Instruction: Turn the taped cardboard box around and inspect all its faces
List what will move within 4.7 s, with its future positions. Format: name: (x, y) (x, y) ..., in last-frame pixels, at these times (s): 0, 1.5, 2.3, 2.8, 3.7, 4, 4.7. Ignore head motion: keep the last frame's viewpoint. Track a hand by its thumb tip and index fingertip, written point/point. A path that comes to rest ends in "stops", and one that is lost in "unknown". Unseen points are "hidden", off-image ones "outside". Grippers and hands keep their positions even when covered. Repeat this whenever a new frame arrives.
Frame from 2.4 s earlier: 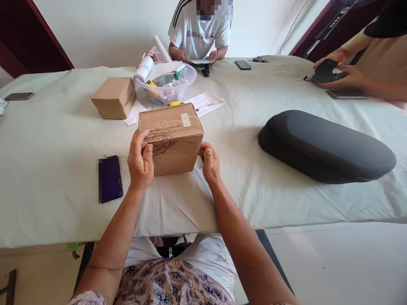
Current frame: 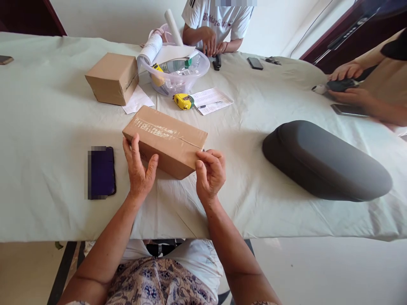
taped cardboard box with black scribbles: (165, 141) (167, 137) (163, 134) (163, 134) (173, 136) (171, 133) (172, 139)
left hand: (157, 157)/(136, 135) (156, 165)/(152, 146) (128, 153)/(134, 143) (141, 149)/(139, 149) (170, 163)/(146, 151) (161, 158)/(146, 149) (162, 159)/(147, 147)
right hand: (198, 161)/(195, 155) (192, 160)/(189, 157) (194, 153)/(192, 143) (179, 162)/(188, 140) (171, 163)/(204, 137) (185, 157)/(196, 138) (186, 158)/(197, 141)

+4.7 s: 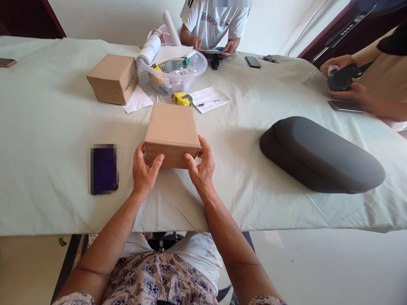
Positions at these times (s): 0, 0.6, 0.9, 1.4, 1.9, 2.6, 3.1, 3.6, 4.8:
taped cardboard box with black scribbles: (172, 136) (164, 136) (166, 133) (172, 139) (172, 142) (170, 140) (163, 136) (168, 132) (172, 137)
left hand: (162, 154)/(147, 144) (150, 150)/(133, 136) (169, 161)/(150, 138) (151, 155)/(150, 143) (172, 161)/(150, 147) (146, 151)/(140, 140) (138, 146)/(133, 141) (139, 145)/(135, 140) (168, 158)/(131, 139)
right hand: (185, 154)/(196, 138) (179, 160)/(178, 151) (174, 167)/(165, 155) (195, 150)/(222, 133) (173, 158)/(205, 135) (207, 144)/(204, 140) (191, 153)/(196, 137) (198, 148)/(199, 137) (176, 157)/(206, 136)

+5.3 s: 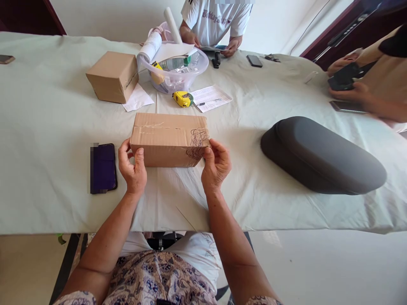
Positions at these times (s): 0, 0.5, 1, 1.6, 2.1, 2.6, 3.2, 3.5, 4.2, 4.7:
taped cardboard box with black scribbles: (170, 140) (167, 135) (168, 131) (166, 130) (166, 139) (165, 138) (162, 137) (160, 135) (165, 130) (187, 131)
left hand: (140, 150)/(132, 140) (135, 147)/(132, 143) (144, 158)/(138, 150) (151, 151)/(131, 139) (167, 155)/(138, 141) (165, 154)/(141, 142) (135, 148)/(136, 139) (128, 147)/(129, 139) unknown
right hand: (207, 148)/(209, 142) (196, 150)/(196, 146) (194, 158)/(193, 158) (193, 148)/(202, 149) (176, 156)/(201, 151) (179, 152)/(199, 150) (201, 146)/(196, 150) (195, 149)/(193, 144) (201, 149)/(199, 142) (226, 162)/(224, 141)

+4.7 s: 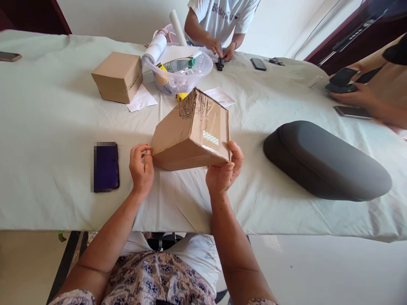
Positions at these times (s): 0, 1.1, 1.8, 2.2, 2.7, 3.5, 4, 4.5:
taped cardboard box with black scribbles: (191, 132) (198, 144) (163, 128) (163, 125) (158, 125) (170, 135) (171, 138) (165, 133)
left hand: (149, 152)/(150, 149) (176, 183)/(153, 138) (149, 158)/(147, 138) (150, 150)/(149, 134) (144, 145)/(151, 134) (144, 144)/(156, 139) (139, 140)/(155, 139) (133, 140)/(155, 137)
right hand: (229, 164)/(228, 143) (241, 153)/(229, 148) (210, 149)/(204, 148) (193, 156)/(214, 133) (169, 176)/(204, 135) (215, 148)/(207, 143) (214, 147)/(207, 135) (178, 169)/(185, 136)

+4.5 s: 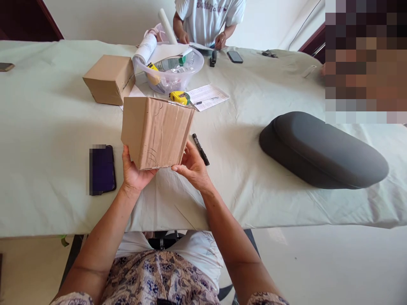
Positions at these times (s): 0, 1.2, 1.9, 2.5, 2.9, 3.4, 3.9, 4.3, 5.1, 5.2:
taped cardboard box with black scribbles: (157, 133) (166, 129) (163, 133) (166, 126) (169, 129) (167, 130) (163, 132) (163, 137) (168, 143) (169, 143)
left hand: (126, 142)/(148, 138) (162, 158)/(150, 146) (135, 151)/(145, 150) (127, 145)/(138, 144) (137, 148)/(133, 146) (123, 151)/(144, 138) (125, 147)/(137, 139) (132, 154)/(134, 147) (143, 157)/(127, 137) (156, 158)/(133, 138)
right hand: (172, 167)/(178, 135) (173, 161)/(186, 142) (173, 168)/(179, 147) (201, 142)/(207, 135) (210, 142)/(203, 142) (204, 143)/(201, 141) (205, 144)/(198, 142) (207, 144)/(198, 154) (198, 151)/(207, 136) (186, 152)/(205, 135)

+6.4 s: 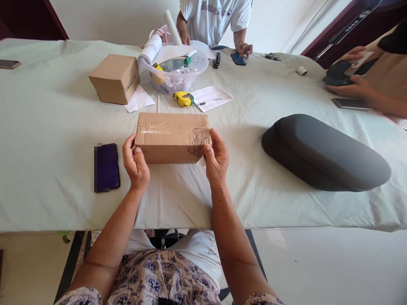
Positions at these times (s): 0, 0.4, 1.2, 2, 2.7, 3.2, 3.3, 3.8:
taped cardboard box with black scribbles: (173, 137) (171, 135) (171, 129) (169, 125) (188, 128) (195, 127) (196, 127) (164, 129)
left hand: (138, 147)/(136, 135) (141, 156)/(138, 145) (164, 156)/(135, 136) (154, 149)/(144, 144) (132, 140)/(155, 148) (151, 146)/(160, 156) (151, 147)/(159, 154) (130, 143)/(130, 145)
right hand: (205, 144)/(208, 129) (192, 157)/(195, 141) (186, 155)/(195, 143) (201, 146)/(201, 137) (232, 149)/(221, 141) (233, 150)/(241, 130) (237, 151)/(239, 131) (201, 147)/(195, 149)

